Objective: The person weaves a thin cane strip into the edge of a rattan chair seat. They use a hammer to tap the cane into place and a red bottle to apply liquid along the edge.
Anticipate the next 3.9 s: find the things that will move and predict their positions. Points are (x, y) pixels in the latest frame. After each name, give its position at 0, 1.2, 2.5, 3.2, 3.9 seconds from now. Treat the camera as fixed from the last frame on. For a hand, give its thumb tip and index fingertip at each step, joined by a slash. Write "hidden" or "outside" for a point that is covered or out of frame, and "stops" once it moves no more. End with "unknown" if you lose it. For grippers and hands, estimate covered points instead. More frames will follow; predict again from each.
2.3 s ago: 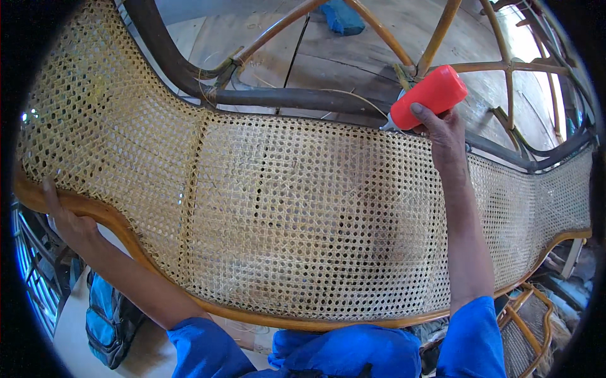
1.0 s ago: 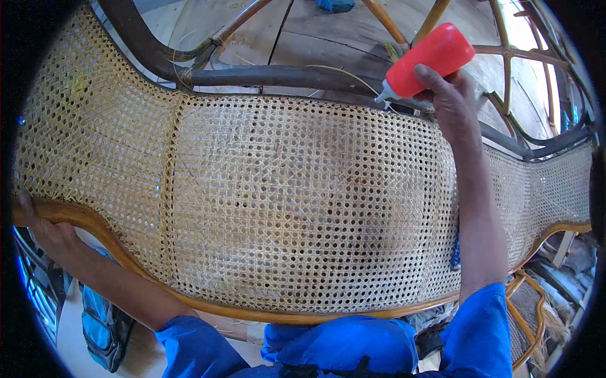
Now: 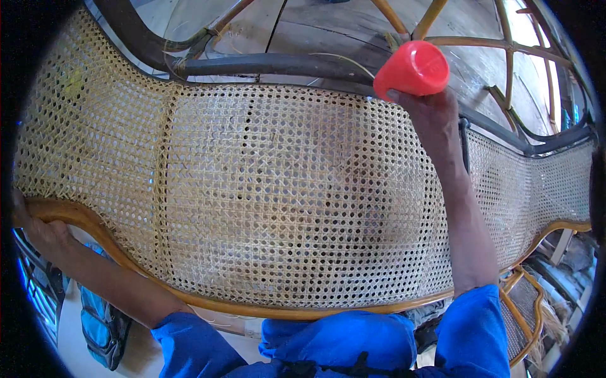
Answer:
red squeeze bottle: (411, 72) (408, 51) (398, 46) (380, 42) (382, 46)
right hand: (391, 90)/(403, 64) (390, 65)/(396, 54) (385, 57)/(390, 41) (371, 52)/(377, 39) (368, 56)/(375, 42)

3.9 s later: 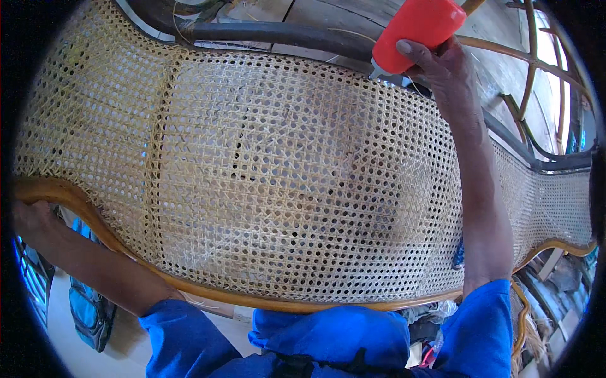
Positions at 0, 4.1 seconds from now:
red squeeze bottle: (417, 33) (409, 16)
right hand: (403, 40)/(407, 28) (399, 18)/(402, 12)

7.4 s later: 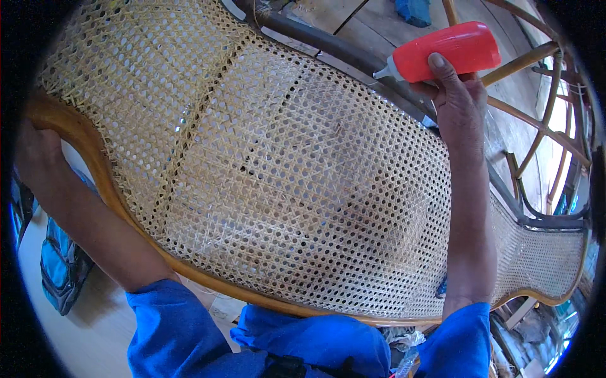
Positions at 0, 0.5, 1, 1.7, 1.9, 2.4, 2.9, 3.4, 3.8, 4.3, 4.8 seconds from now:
red squeeze bottle: (443, 52) (426, 55) (409, 38) (424, 43) (416, 45) (397, 36) (410, 37) (388, 28) (406, 29) (390, 29) (398, 24)
right hand: (438, 57)/(435, 48) (417, 59)/(417, 51) (399, 49)/(403, 39) (403, 51)/(413, 42) (396, 52)/(407, 43) (378, 51)/(392, 39) (389, 44)/(399, 39) (368, 45)/(380, 33) (383, 38)/(393, 31) (365, 41)/(376, 28) (375, 35)/(386, 25)

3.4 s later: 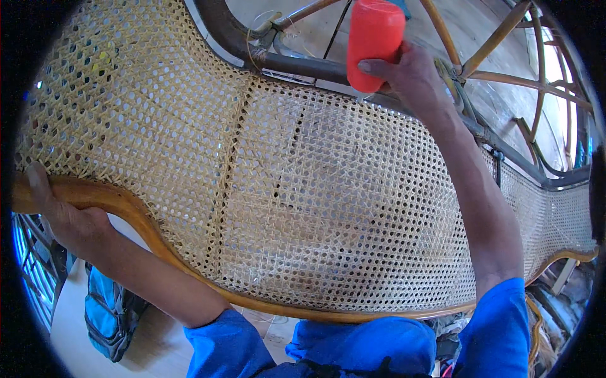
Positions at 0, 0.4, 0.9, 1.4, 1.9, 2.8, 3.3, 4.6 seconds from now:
red squeeze bottle: (375, 43) (391, 42) (377, 45) (383, 39) (371, 44) (372, 43) (372, 37) (360, 25)
left hand: (41, 165)/(46, 158) (52, 169)/(37, 161) (45, 170)/(42, 159) (48, 174)/(45, 163) (51, 175)/(40, 161) (60, 176)/(38, 159) (53, 171)/(40, 158) (67, 171)/(42, 161)
right hand: (362, 66)/(369, 49) (374, 58)/(380, 45) (359, 64)/(364, 45) (365, 57)/(372, 41) (354, 61)/(362, 47) (356, 58)/(363, 45) (358, 47)/(359, 35) (344, 33)/(350, 21)

